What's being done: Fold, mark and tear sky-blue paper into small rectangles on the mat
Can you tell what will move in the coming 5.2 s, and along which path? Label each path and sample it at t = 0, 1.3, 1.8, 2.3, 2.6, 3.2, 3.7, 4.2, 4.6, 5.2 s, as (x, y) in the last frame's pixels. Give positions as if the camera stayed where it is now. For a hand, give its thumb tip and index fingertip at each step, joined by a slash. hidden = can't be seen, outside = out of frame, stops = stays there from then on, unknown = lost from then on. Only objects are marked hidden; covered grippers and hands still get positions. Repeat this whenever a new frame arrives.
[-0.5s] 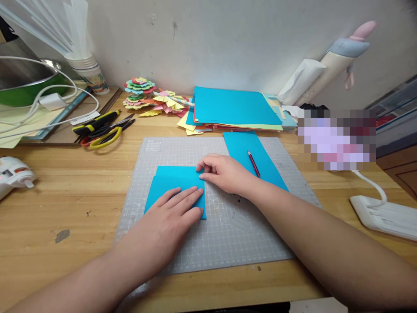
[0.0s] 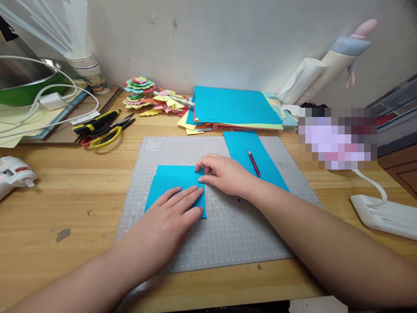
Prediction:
right hand: (200, 179)/(197, 173) (199, 179)/(196, 173) (199, 178)/(196, 173) (206, 169)/(196, 171) (206, 169)/(196, 170) (203, 174)/(197, 172) (201, 179)/(195, 173) (203, 176)/(196, 173) stops

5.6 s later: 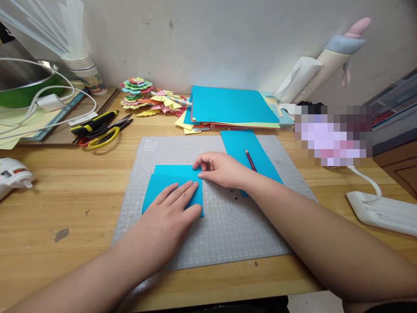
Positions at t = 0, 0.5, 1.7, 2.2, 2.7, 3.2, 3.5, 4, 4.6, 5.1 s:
right hand: (199, 175)/(194, 171) (200, 172)/(194, 170) (199, 176)/(194, 171) (200, 174)/(194, 172) (200, 173)/(194, 172) (200, 173)/(195, 172) (204, 167)/(195, 170) stops

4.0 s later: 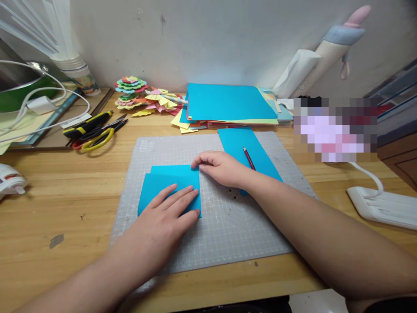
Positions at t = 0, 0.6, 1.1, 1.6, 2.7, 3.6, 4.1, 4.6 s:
left hand: (185, 219)/(197, 217) (185, 219)/(196, 217) (185, 219)/(196, 218) (185, 219)/(196, 218) (185, 219)/(196, 218) (184, 219)/(195, 218) (187, 222)/(198, 219) (210, 244)/(203, 229)
right hand: (201, 166)/(192, 169) (201, 166)/(192, 169) (200, 166)/(192, 169) (200, 166)/(192, 169) (200, 166)/(192, 170) (197, 173)/(192, 171) (195, 176)/(189, 172) (196, 176)/(189, 171)

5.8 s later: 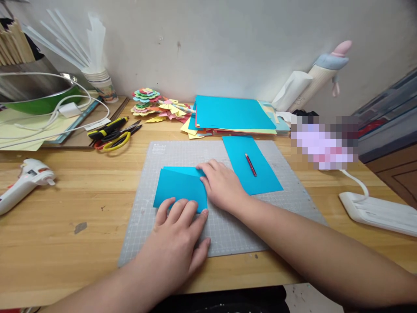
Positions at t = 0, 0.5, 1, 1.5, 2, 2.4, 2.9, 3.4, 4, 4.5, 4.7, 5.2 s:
left hand: (208, 235)/(209, 216) (212, 235)/(207, 216) (174, 223)/(176, 220) (155, 220)/(149, 226) (170, 209)/(176, 196) (171, 210)/(180, 197) (167, 212)/(179, 196) (169, 210)/(180, 196) (161, 206)/(179, 196) (160, 206)/(179, 196) (160, 206)/(180, 196) (164, 206)/(177, 195)
right hand: (201, 177)/(197, 168) (200, 179)/(191, 167) (202, 180)/(191, 166) (203, 180)/(191, 167) (198, 172)/(198, 176) (190, 178)/(201, 179) (193, 176)/(198, 182) (195, 173)/(198, 177) (165, 245)/(167, 219) (174, 228)/(179, 223) (190, 226)/(190, 223) (216, 224)/(211, 225)

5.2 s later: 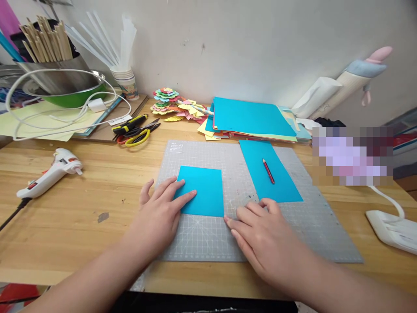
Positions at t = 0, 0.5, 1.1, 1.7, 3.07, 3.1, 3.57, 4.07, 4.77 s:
folded sky-blue paper sheet: (199, 190) (199, 189) (217, 196) (214, 206) (217, 211) (217, 211) (216, 211) (218, 219) (221, 221)
left hand: (182, 204)/(194, 194) (190, 206)/(188, 206) (208, 187)/(198, 195) (197, 180)/(188, 194) (202, 195)/(199, 183) (202, 195)/(198, 183) (202, 192)/(197, 185) (206, 197)/(202, 192) (207, 197)/(205, 200)
right hand: (235, 228)/(228, 228) (213, 210)/(201, 202) (236, 180)/(229, 184) (230, 185)/(225, 191) (228, 195)/(216, 191) (228, 195)/(216, 190) (228, 196)/(216, 189) (226, 192)/(217, 193) (224, 193)/(222, 199)

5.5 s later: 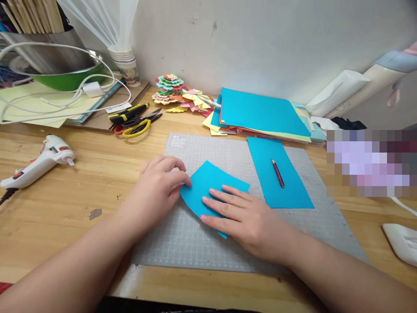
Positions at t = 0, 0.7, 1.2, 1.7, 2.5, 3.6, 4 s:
folded sky-blue paper sheet: (214, 198) (207, 215) (206, 218) (207, 218) (193, 210) stops
left hand: (180, 184)/(191, 189) (212, 223)/(196, 196) (206, 212)/(200, 200) (204, 201)/(204, 196) (197, 195)/(207, 194) (194, 195)/(213, 196) (201, 207)/(208, 209)
right hand: (224, 228)/(200, 225) (230, 195)/(213, 186) (215, 210)/(208, 179) (224, 187)/(210, 176) (224, 186)/(210, 170) (226, 196)/(207, 188) (219, 205)/(208, 196)

